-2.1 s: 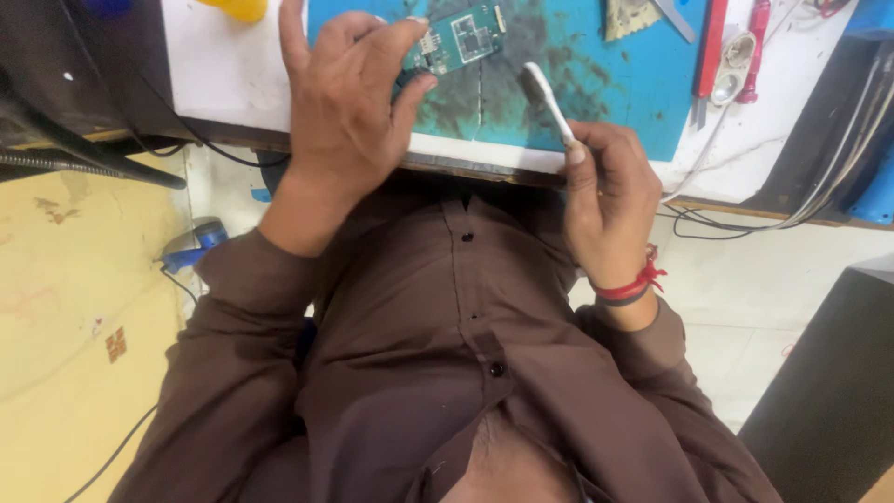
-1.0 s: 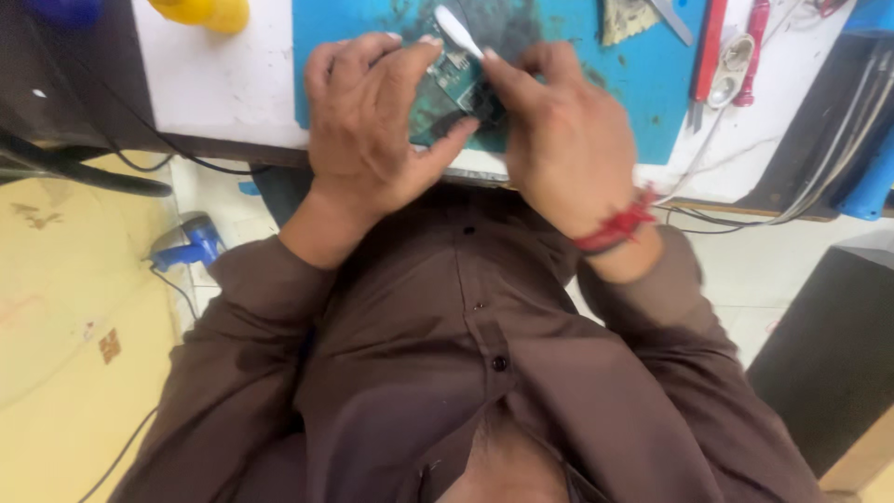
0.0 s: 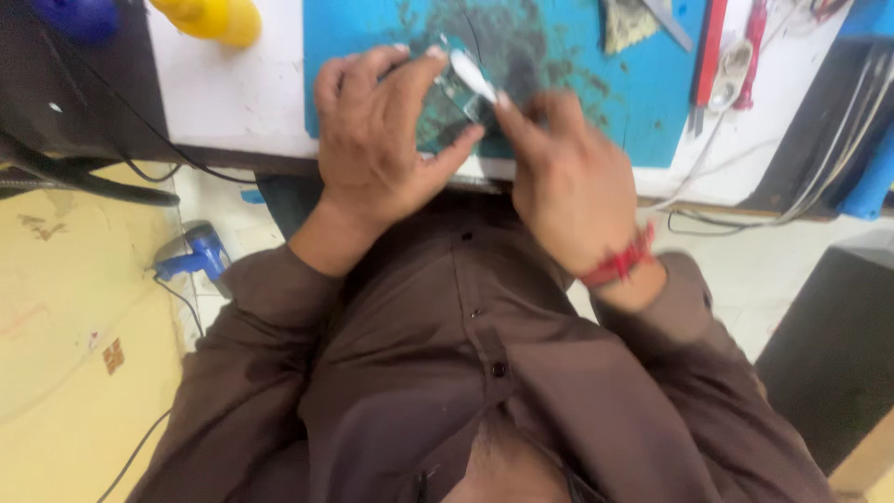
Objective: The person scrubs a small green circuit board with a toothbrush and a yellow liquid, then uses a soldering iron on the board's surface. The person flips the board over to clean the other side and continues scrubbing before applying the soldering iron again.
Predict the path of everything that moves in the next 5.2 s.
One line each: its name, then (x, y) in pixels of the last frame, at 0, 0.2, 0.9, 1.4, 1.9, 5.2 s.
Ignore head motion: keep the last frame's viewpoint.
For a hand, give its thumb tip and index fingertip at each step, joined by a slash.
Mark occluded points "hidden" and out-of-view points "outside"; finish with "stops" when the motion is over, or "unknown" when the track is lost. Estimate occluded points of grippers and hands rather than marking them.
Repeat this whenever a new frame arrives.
white and red toothbrush: (511, 112) (497, 96) (508, 111) (544, 116) (497, 87) (485, 86)
left hand: (469, 126)/(437, 61) (468, 130)/(436, 57) (462, 125)/(413, 38) (465, 128)/(415, 48) (466, 131)/(427, 50) unknown
right hand: (524, 142)/(493, 91) (527, 159)/(502, 109) (523, 151)/(498, 101) (549, 145)/(528, 113) (530, 140)/(497, 95) (510, 138)/(486, 90)

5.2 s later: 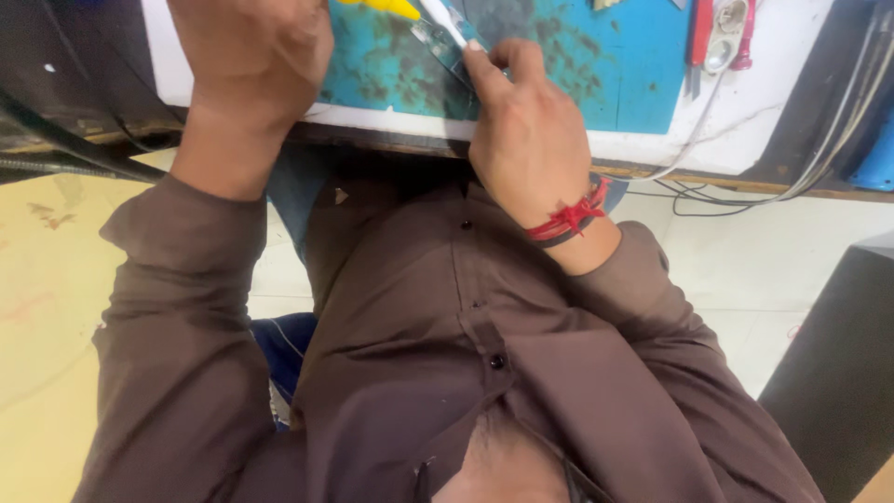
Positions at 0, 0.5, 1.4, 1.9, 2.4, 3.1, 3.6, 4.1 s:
white and red toothbrush: (479, 53) (503, 92) (511, 94) (510, 98) (489, 96) (516, 110) (531, 41) (524, 8)
yellow squeeze bottle: hidden (352, 3) (347, 6) (374, 6) (347, 6) (341, 7) (365, 10) (396, 12)
right hand: (506, 108)/(480, 57) (514, 125)/(488, 69) (518, 126)/(491, 69) (532, 158)/(508, 104) (496, 128)/(465, 63) (522, 138)/(489, 87) (568, 68)/(529, 58) (548, 37)/(503, 17)

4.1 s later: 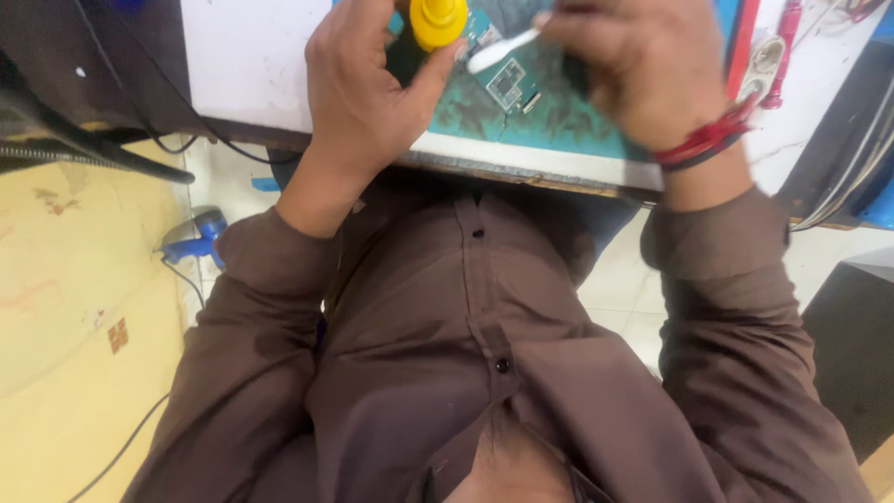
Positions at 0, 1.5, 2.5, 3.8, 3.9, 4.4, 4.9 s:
small green circuit board: (494, 67) (513, 31) (489, 46) (482, 70) stops
white and red toothbrush: (552, 28) (578, 40) (521, 143) (586, 88) (586, 84) (563, 91) (556, 95)
yellow squeeze bottle: (426, 28) (424, 29) (371, 9) (418, 2) (421, 2) (419, 3) outside
left hand: (450, 50)/(418, 11) (459, 39)/(428, 0) (415, 14)/outside unknown
right hand: (574, 56)/(530, 35) (599, 70)/(550, 48) (496, 129)/(504, 75) (593, 97)/(599, 70) (586, 95)/(593, 77) (568, 117)/(559, 94) (559, 116)/(534, 77)

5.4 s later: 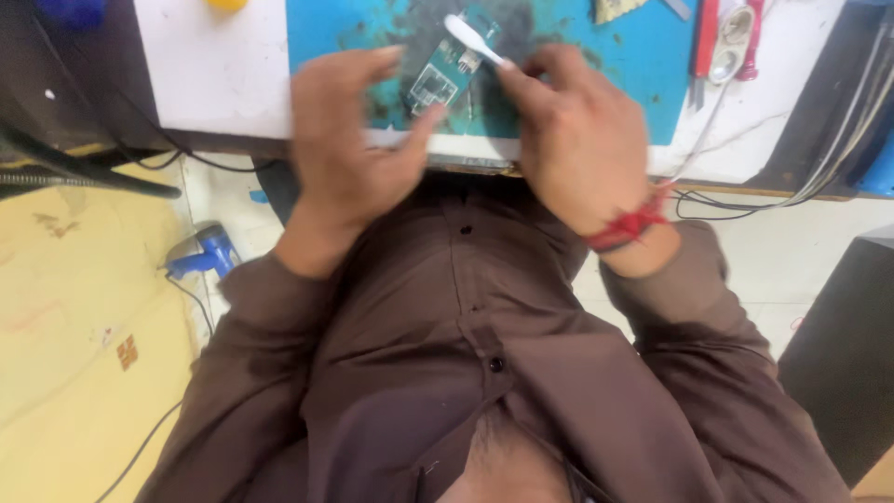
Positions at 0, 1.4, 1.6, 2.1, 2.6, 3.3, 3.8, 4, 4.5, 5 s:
white and red toothbrush: (515, 71) (502, 25) (556, 33) (528, 77) (549, 32) (513, 34) (504, 49) (510, 50) (519, 31) (514, 49)
left hand: (432, 107)/(387, 53) (457, 102)/(441, 55) (453, 104)/(436, 54) (433, 99)/(418, 45) (431, 102)/(416, 53) (445, 102)/(425, 47) (444, 102)/(425, 48) (448, 108)/(421, 51) (459, 128)/(417, 46) (459, 132)/(417, 39)
right hand: (540, 109)/(513, 76) (534, 74)/(502, 33) (569, 68)/(552, 44) (554, 100)/(529, 83) (578, 55)/(534, 52) (559, 55)/(524, 50) (552, 62)/(525, 59) (558, 61)/(519, 57) (522, 53)/(491, 50) (529, 79)/(494, 75)

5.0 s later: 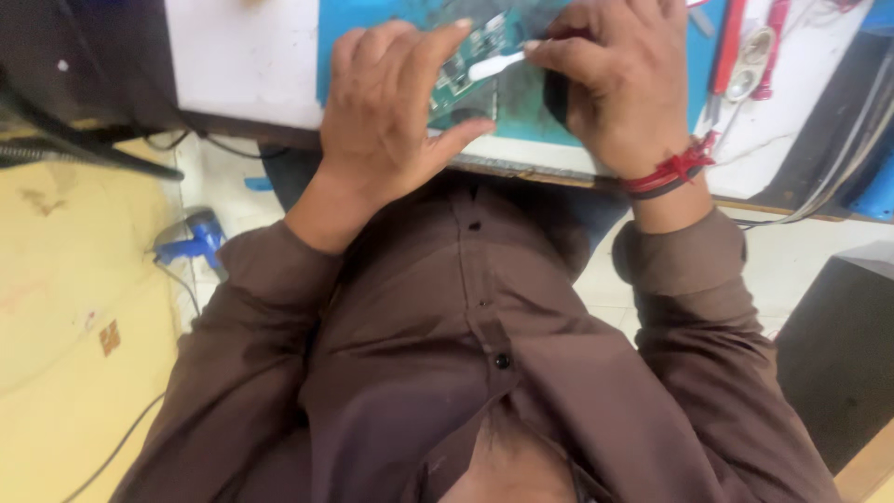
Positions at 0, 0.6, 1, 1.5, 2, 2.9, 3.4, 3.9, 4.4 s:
small green circuit board: (474, 59) (470, 67) (474, 58) (476, 52) (476, 52) (476, 52) (497, 45) (481, 42) (440, 51)
white and red toothbrush: (545, 50) (515, 56) (510, 77) (482, 106) (481, 123) (478, 64) (581, 125) (597, 129) (567, 104)
left hand: (482, 130)/(452, 33) (477, 125)/(436, 14) (473, 129)/(425, 28) (451, 145)/(429, 128) (441, 137)/(428, 128) (437, 128)/(424, 121) (489, 76)/(483, 20) (463, 16)/outside (419, 84)/(376, 6)
right hand: (557, 82)/(523, 75) (528, 80)/(494, 63) (525, 108)/(495, 77) (508, 157)/(476, 113) (496, 162)/(469, 111) (504, 107)/(485, 72) (579, 131)/(581, 105) (590, 137)/(602, 109) (566, 127)/(571, 103)

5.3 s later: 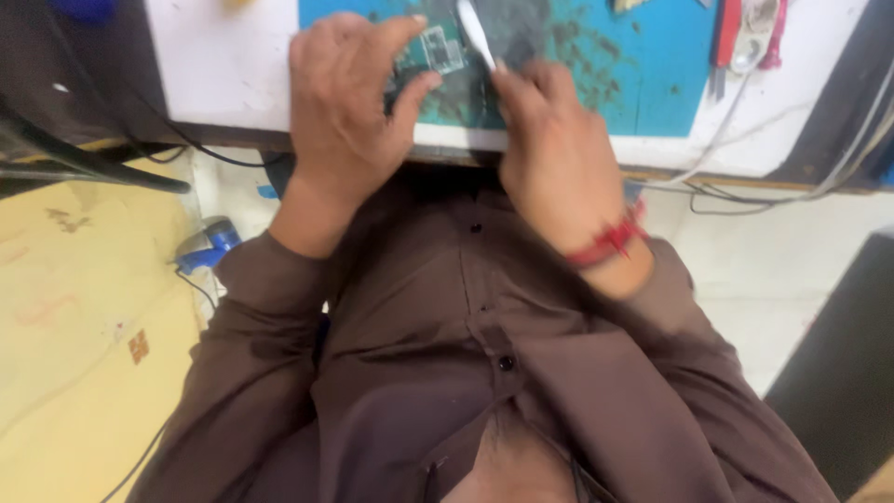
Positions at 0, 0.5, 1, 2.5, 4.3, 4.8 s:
small green circuit board: (416, 56) (427, 51) (424, 51) (490, 64) (488, 33) (488, 33)
white and red toothbrush: (503, 81) (509, 104) (530, 129) (581, 109) (600, 87) (568, 104)
left hand: (424, 81)/(409, 32) (433, 77)/(419, 29) (429, 78)/(412, 38) (458, 99)/(453, 9) (287, 49)/(173, 14) (325, 5)/(317, 10)
right hand: (519, 114)/(491, 67) (522, 126)/(493, 75) (549, 157)/(533, 125) (571, 121)/(587, 103) (592, 101)/(602, 80) (563, 111)/(573, 89)

